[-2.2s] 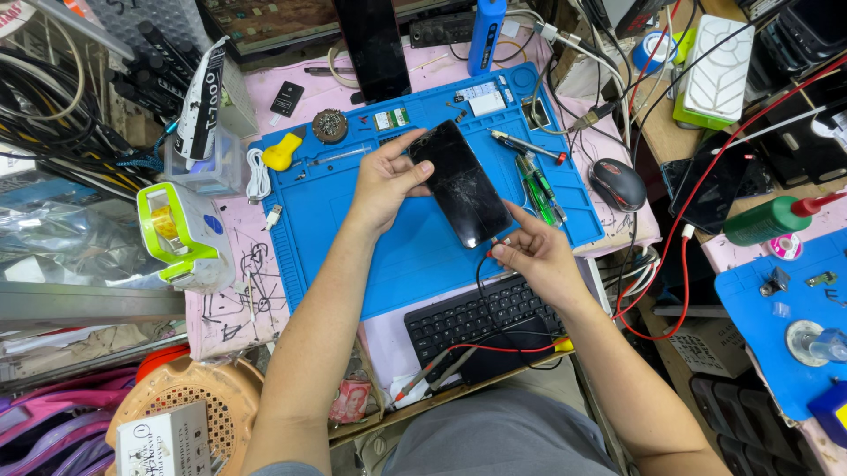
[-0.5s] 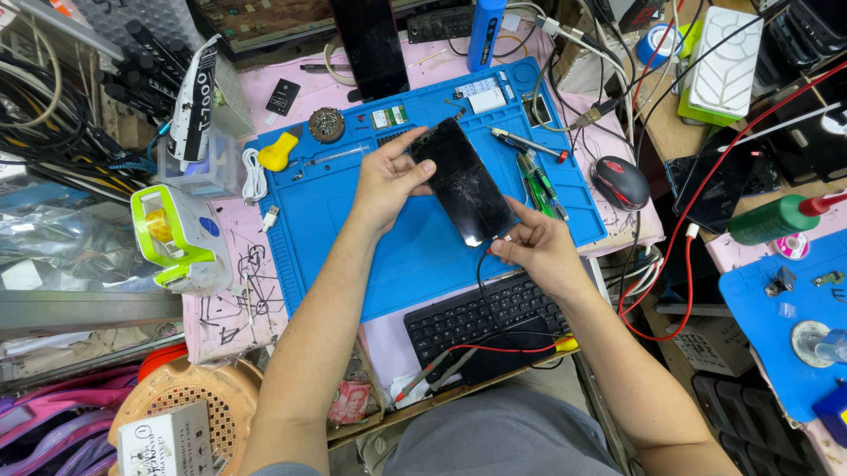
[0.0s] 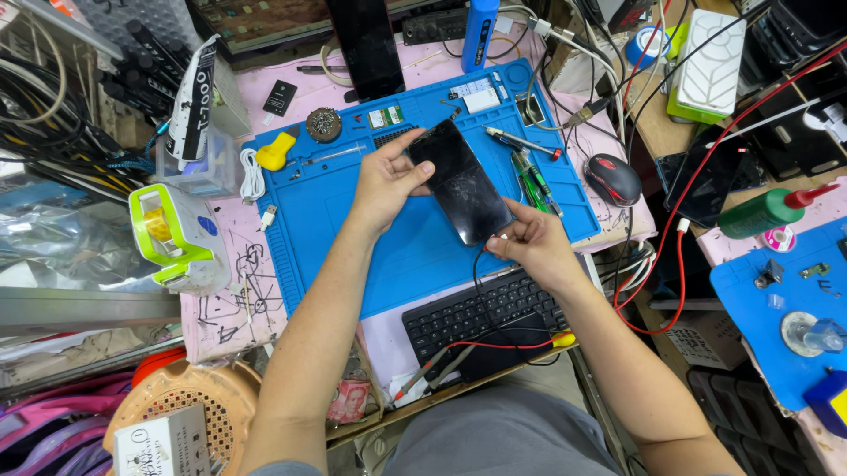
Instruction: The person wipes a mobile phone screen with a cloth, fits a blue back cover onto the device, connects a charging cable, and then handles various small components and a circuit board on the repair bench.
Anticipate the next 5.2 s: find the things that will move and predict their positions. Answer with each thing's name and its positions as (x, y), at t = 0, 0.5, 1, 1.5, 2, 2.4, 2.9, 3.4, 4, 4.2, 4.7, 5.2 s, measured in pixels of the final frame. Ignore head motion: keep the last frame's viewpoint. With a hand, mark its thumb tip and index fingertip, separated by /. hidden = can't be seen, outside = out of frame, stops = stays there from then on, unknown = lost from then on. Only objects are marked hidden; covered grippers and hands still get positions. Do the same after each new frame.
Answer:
right hand: (490, 245)/(491, 200) (494, 239)/(491, 198) (495, 242)/(499, 199) (498, 243)/(495, 202) (498, 249)/(495, 202) (503, 250)/(497, 202) (503, 251)/(498, 203) (505, 257)/(495, 203) (505, 257)/(496, 204) (509, 257)/(496, 203) (501, 258)/(495, 206) (498, 260)/(493, 211)

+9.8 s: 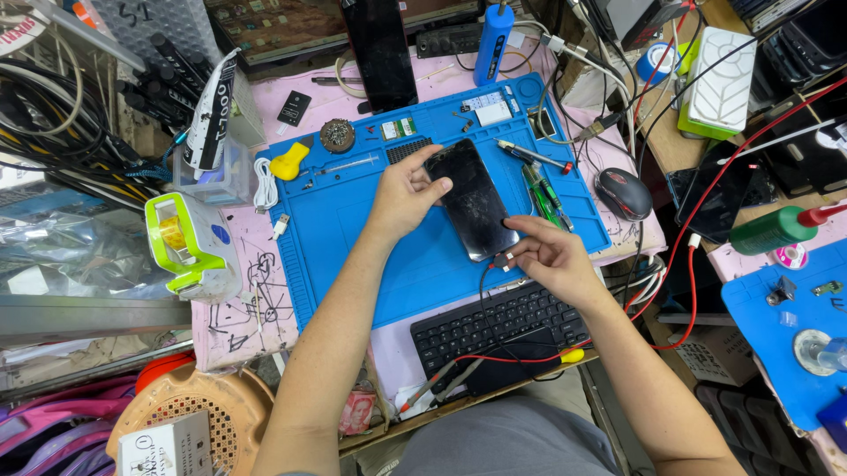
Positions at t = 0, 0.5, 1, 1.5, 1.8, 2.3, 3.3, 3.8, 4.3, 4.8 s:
left hand: (449, 183)/(442, 145) (449, 181)/(443, 141) (452, 180)/(444, 138) (455, 181)/(448, 137) (457, 182)/(450, 136) (458, 182)/(452, 135) (433, 180)/(446, 154) (437, 179)/(447, 169) (437, 178)/(449, 168) (431, 181)/(451, 165)
right hand: (520, 261)/(507, 223) (521, 254)/(526, 197) (519, 254)/(516, 209) (511, 253)/(516, 215) stops

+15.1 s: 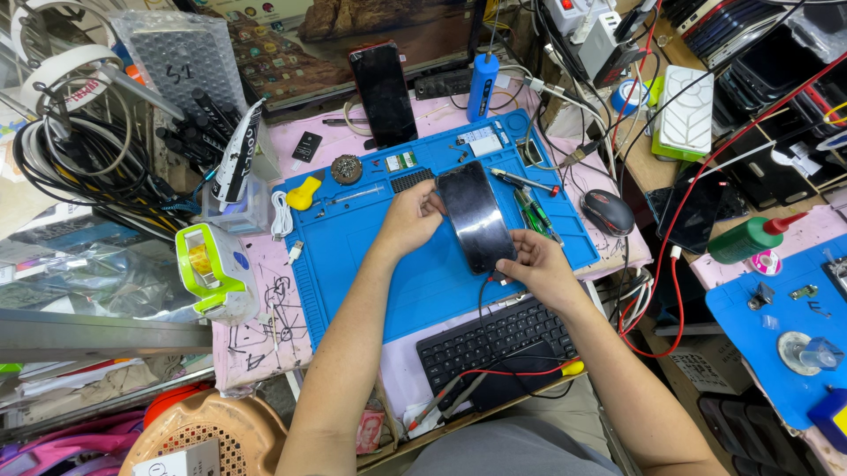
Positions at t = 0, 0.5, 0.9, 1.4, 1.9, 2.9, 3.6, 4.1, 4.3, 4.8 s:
black smartphone with cracked screen: (475, 218) (475, 217) (475, 218) (476, 218) (476, 217) (474, 218) (474, 218) (471, 217) (467, 217) (444, 210)
black charging cable: (480, 311) (480, 311) (480, 311) (480, 311) (480, 311) (478, 311) (477, 312) (475, 311) (469, 311) (444, 304)
left hand: (436, 215)/(452, 190) (437, 215)/(452, 191) (437, 215)/(452, 191) (437, 215)/(452, 192) (436, 215)/(452, 193) (453, 208)/(452, 181) (454, 212)/(453, 178) (450, 207)/(447, 183) (446, 204)/(445, 176) (423, 189)/(419, 156)
right hand: (500, 264)/(501, 236) (499, 264)/(500, 236) (500, 263)/(500, 236) (499, 264)/(498, 237) (499, 264)/(497, 239) (498, 264)/(499, 238) (499, 266)/(496, 237) (496, 267)/(498, 235) (487, 274)/(496, 224) (461, 269)/(469, 212)

